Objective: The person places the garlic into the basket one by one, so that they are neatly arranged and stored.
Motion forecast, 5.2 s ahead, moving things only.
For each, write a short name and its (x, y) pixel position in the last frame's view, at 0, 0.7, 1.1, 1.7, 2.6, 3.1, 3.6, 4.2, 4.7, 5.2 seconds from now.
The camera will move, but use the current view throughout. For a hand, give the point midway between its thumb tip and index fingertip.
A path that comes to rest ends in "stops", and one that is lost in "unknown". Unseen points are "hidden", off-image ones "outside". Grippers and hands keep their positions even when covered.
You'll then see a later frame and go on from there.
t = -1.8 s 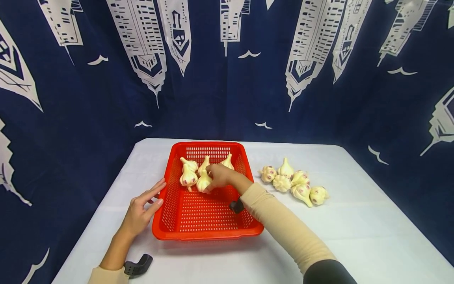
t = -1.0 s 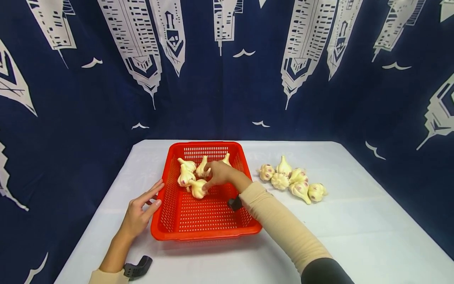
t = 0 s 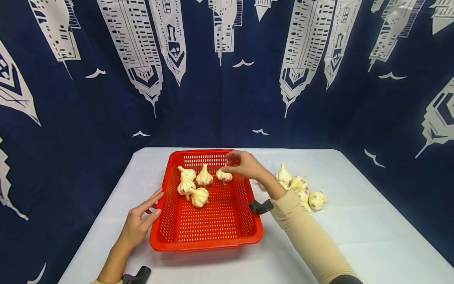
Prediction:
white garlic bulb: (317, 200) (317, 200) (317, 200) (315, 199) (317, 198) (320, 194) (316, 189) (304, 186) (291, 180) (273, 170)
right hand: (228, 165) (285, 178) (310, 185) (317, 195) (322, 198) (325, 194) (317, 188) (306, 187) (294, 179) (276, 170)

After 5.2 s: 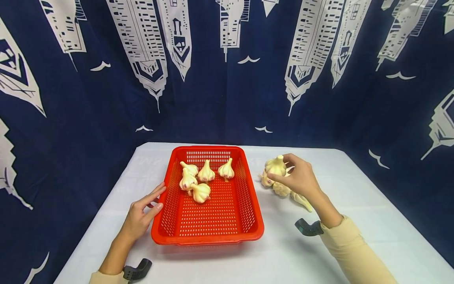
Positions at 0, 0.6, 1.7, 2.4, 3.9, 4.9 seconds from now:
white garlic bulb: (276, 168) (246, 153) (215, 166) (218, 180) (216, 184) (216, 184)
right hand: (279, 168) (250, 156) (219, 166) (222, 180) (225, 165) (252, 163)

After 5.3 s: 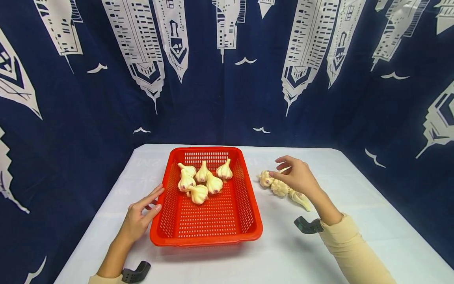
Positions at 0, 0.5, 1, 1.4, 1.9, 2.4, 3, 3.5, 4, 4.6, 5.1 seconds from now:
white garlic bulb: (300, 199) (300, 199) (300, 199) (299, 194) (301, 193) (302, 194) (300, 190) (295, 188) (285, 183) (271, 178) (254, 172)
right hand: (278, 169) (303, 176) (312, 188) (307, 193) (308, 194) (309, 194) (303, 187) (295, 185) (289, 181) (273, 178) (255, 171)

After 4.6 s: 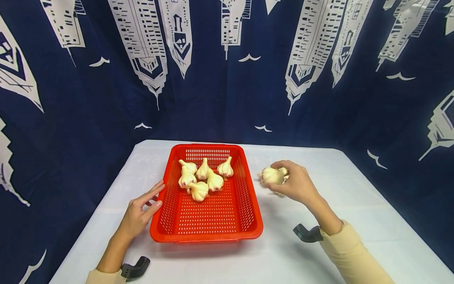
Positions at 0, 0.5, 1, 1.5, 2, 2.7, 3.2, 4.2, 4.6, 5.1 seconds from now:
white garlic bulb: (272, 177) (255, 170) (230, 165) (228, 177) (225, 181) stops
right hand: (275, 177) (257, 169) (232, 166) (233, 179) (232, 184) (233, 179) (231, 168) (276, 169) (292, 172) (299, 174)

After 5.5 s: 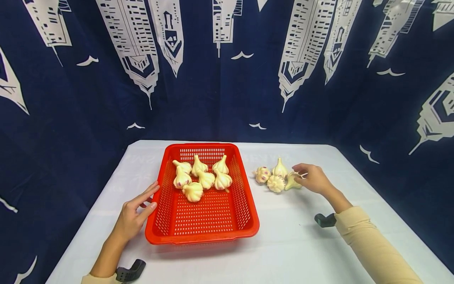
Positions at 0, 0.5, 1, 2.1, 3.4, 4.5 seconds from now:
white garlic bulb: (294, 181) (294, 181) (294, 182) (296, 178) (283, 168) (276, 170)
right hand: (299, 174) (300, 179) (300, 181) (302, 178) (288, 170) (282, 172)

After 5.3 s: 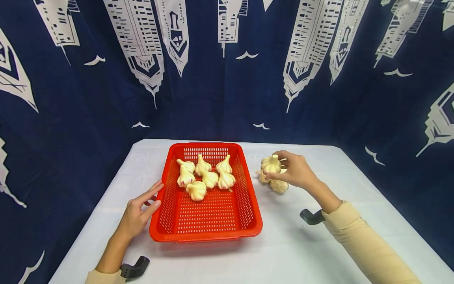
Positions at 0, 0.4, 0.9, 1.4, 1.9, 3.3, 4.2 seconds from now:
white garlic bulb: (271, 166) (265, 164) (253, 162) (240, 160) (223, 162) (183, 198) (180, 193)
right hand: (275, 167) (269, 165) (256, 164) (243, 163) (226, 165) (189, 202) (185, 195)

